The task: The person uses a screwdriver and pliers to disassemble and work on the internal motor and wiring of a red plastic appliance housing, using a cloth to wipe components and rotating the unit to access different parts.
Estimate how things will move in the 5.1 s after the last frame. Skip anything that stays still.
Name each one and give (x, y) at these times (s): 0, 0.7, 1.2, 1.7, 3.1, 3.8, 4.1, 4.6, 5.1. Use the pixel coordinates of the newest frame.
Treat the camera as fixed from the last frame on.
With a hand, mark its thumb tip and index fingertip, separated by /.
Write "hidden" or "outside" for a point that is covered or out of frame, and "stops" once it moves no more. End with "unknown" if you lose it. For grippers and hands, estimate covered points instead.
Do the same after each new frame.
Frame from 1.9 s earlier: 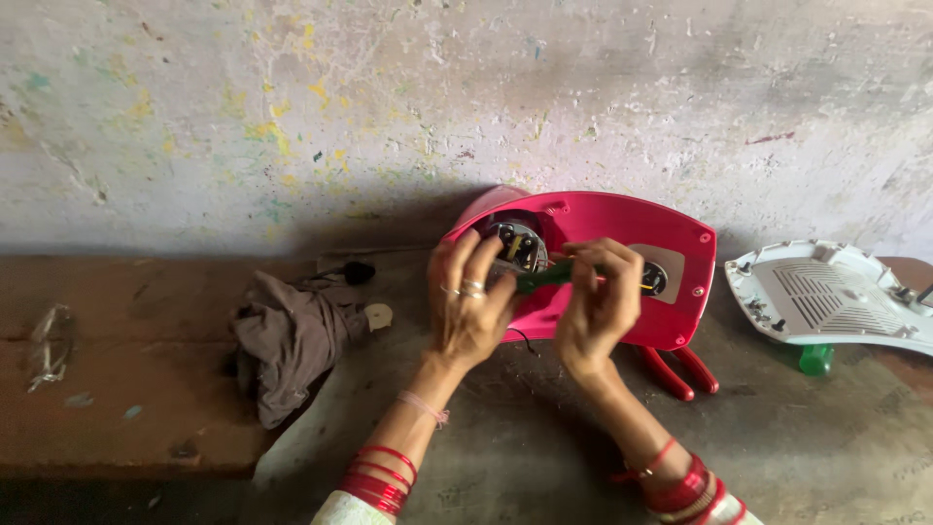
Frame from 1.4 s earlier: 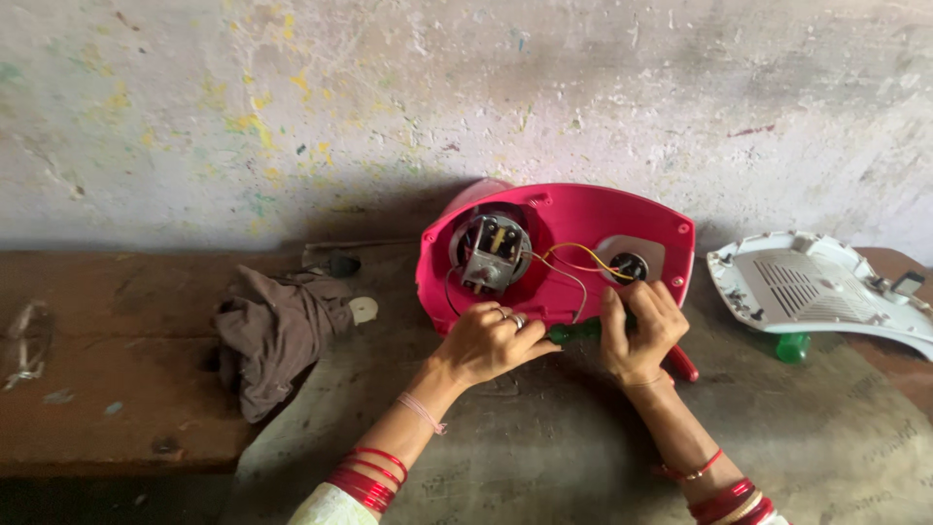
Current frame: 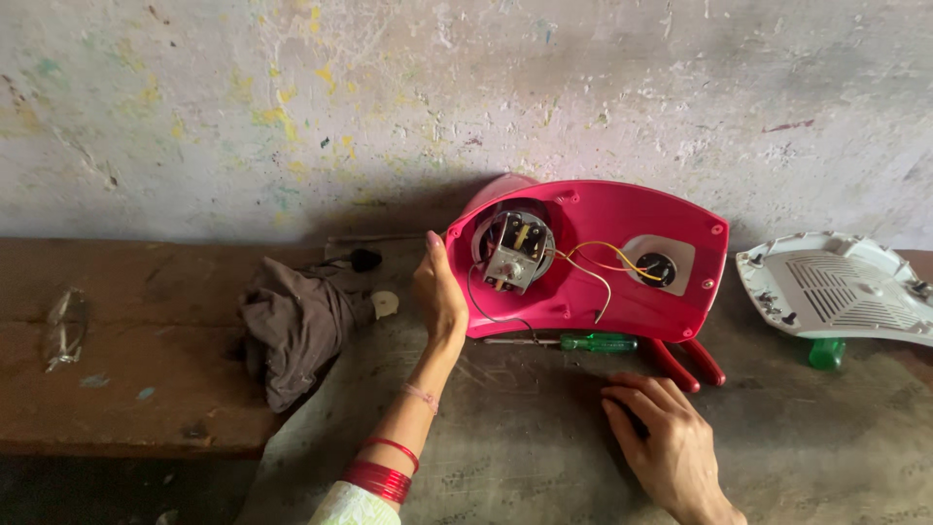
left hand: (432, 235)/(454, 237) (451, 247)/(451, 235) (414, 250)/(453, 239) (439, 252)/(461, 245) (438, 242)/(473, 238) (436, 242)/(470, 239) (435, 243)/(471, 239) (438, 246)/(467, 239) (442, 251)/(465, 243)
right hand: (607, 403)/(608, 391) (577, 349)/(582, 342) (581, 357)/(581, 328) (580, 360)/(581, 334) (578, 355)/(583, 335) (576, 356)/(576, 332) (572, 359)/(578, 338) (577, 358)/(579, 333) (580, 359)/(579, 335)

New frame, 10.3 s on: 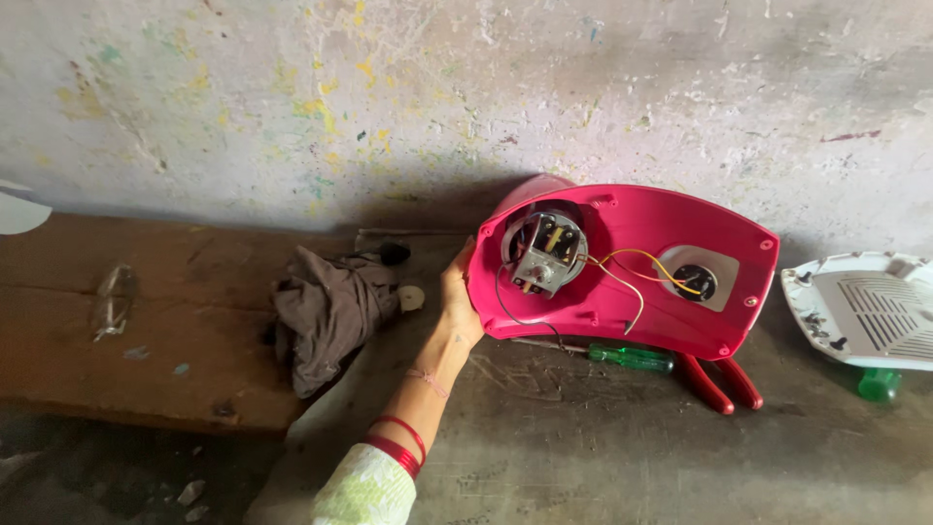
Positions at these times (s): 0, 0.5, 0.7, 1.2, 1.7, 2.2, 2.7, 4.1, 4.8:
long screwdriver with blue and orange handle: hidden (601, 491) (581, 453) (566, 405) (552, 355) (535, 357) (532, 365) (491, 387) (490, 383)
left hand: (469, 241)/(496, 236) (466, 241)/(494, 234) (468, 240)/(494, 234) (471, 239)/(495, 234) (466, 240)/(491, 235) (450, 237)/(495, 226) (482, 271)/(479, 248) (503, 286)/(509, 262) (504, 285)/(509, 255)

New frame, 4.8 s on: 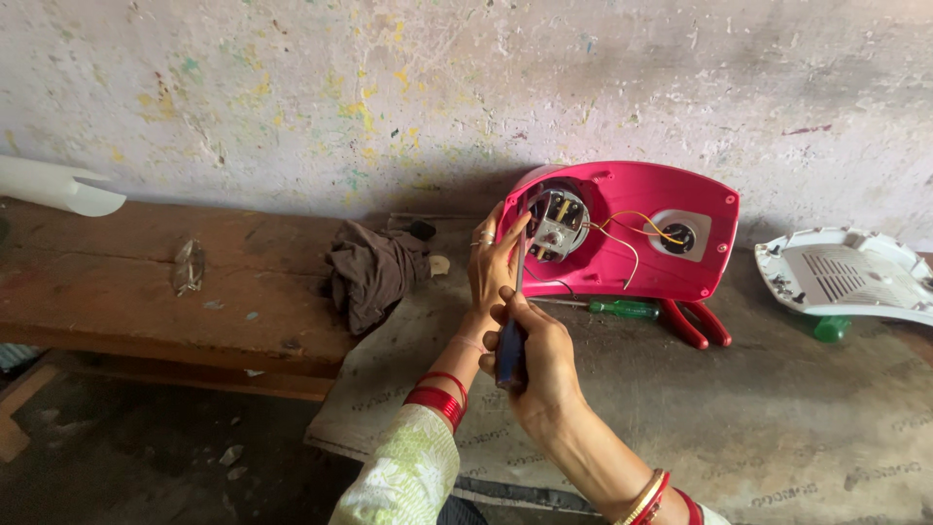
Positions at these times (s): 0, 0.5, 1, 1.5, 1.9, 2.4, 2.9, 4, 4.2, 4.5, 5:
left hand: (522, 240)/(527, 214) (520, 240)/(525, 213) (524, 243)/(525, 212) (518, 229)/(526, 211) (523, 225)/(527, 209) (522, 221)/(528, 206) stops
right hand: (522, 296)/(502, 293) (527, 295)/(507, 294) (520, 287)/(501, 286) (520, 287)/(504, 282) (549, 303)/(526, 290) (543, 290)/(515, 293) (561, 308)/(514, 299) (535, 294)/(504, 294) (539, 304)/(513, 296) (527, 297)/(498, 299) (538, 314)/(499, 305)

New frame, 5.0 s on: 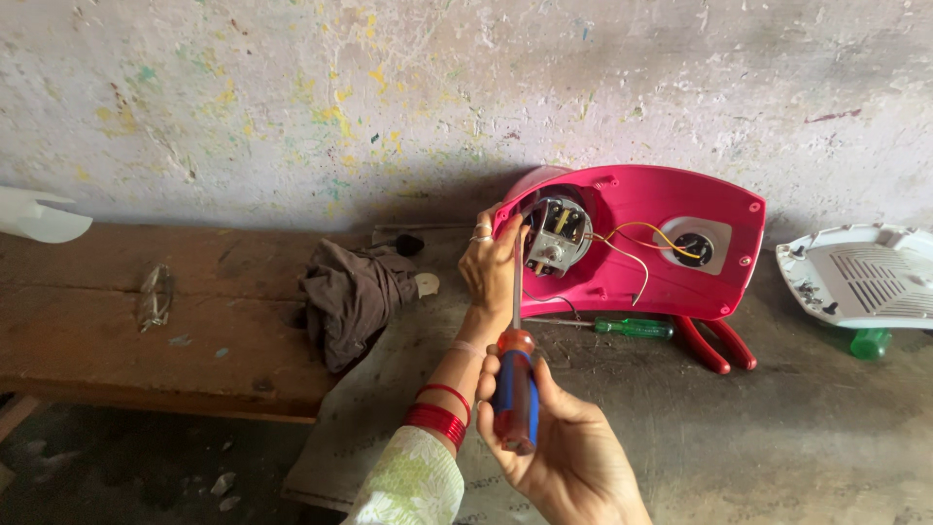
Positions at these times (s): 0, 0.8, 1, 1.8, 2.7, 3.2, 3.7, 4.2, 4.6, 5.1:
long screwdriver with blue and orange handle: (516, 327) (532, 319) (578, 308) (634, 292) (610, 301) (594, 291) (533, 340) (542, 332) (527, 345) (546, 329)
left hand: (523, 228)/(518, 215) (511, 241)/(526, 219) (508, 260)/(520, 226) (554, 239)/(557, 222) (499, 237)/(504, 199) (491, 244)/(499, 201) (513, 240)/(505, 201) (494, 249)/(503, 201) (522, 235)/(511, 202) (492, 246)/(504, 199)
right hand: (545, 360)/(498, 348) (563, 345)/(528, 337) (635, 326)/(589, 335) (676, 353)/(691, 285) (598, 396)/(614, 371) (582, 397)/(598, 380) (506, 456)/(519, 438) (524, 439)/(534, 428) (504, 437)/(510, 423) (527, 429)/(530, 419)

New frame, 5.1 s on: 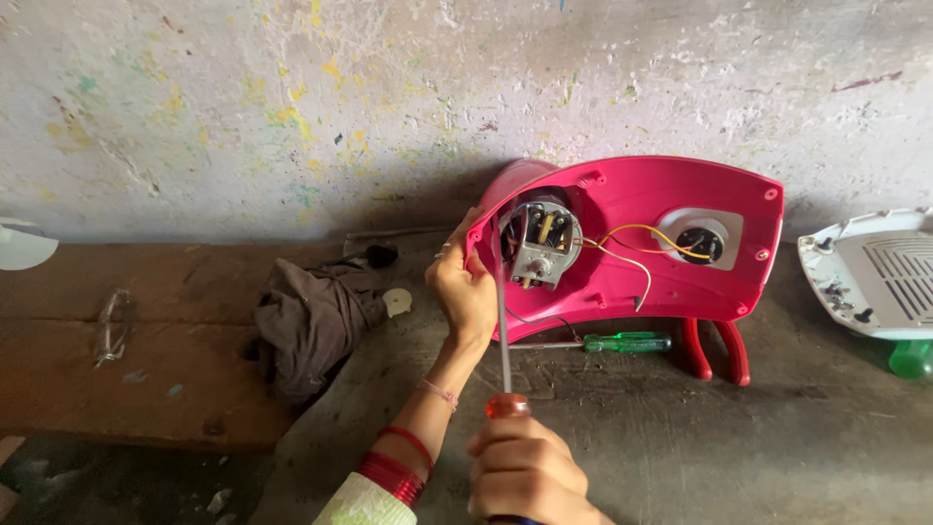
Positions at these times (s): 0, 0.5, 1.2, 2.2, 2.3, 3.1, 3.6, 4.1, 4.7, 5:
red plastic appliance housing with motor: (624, 242) (623, 243) (623, 244) (636, 239) (629, 234) (634, 245) (649, 235) stops
long screwdriver with blue and orange handle: (506, 379) (479, 395) (556, 452) (638, 442) (654, 438) (716, 377) (718, 370) (701, 411) (674, 440) (668, 435)
left hand: (467, 260)/(474, 207) (493, 248)/(475, 209) (468, 239)/(487, 197) (471, 243)/(489, 207) (453, 234)/(483, 209) (487, 277)/(475, 224) (515, 196)/(508, 172) (482, 218)/(496, 197) (483, 224)/(527, 208) (483, 227)/(527, 211)
right hand: (476, 514)/(483, 495) outside/(474, 514) outside (665, 499)/(694, 504) (679, 487)/(697, 482) (744, 407)/(761, 385) (749, 405)/(767, 378) (743, 470)/(740, 419) (700, 498)/(710, 459) (689, 484)/(700, 441)

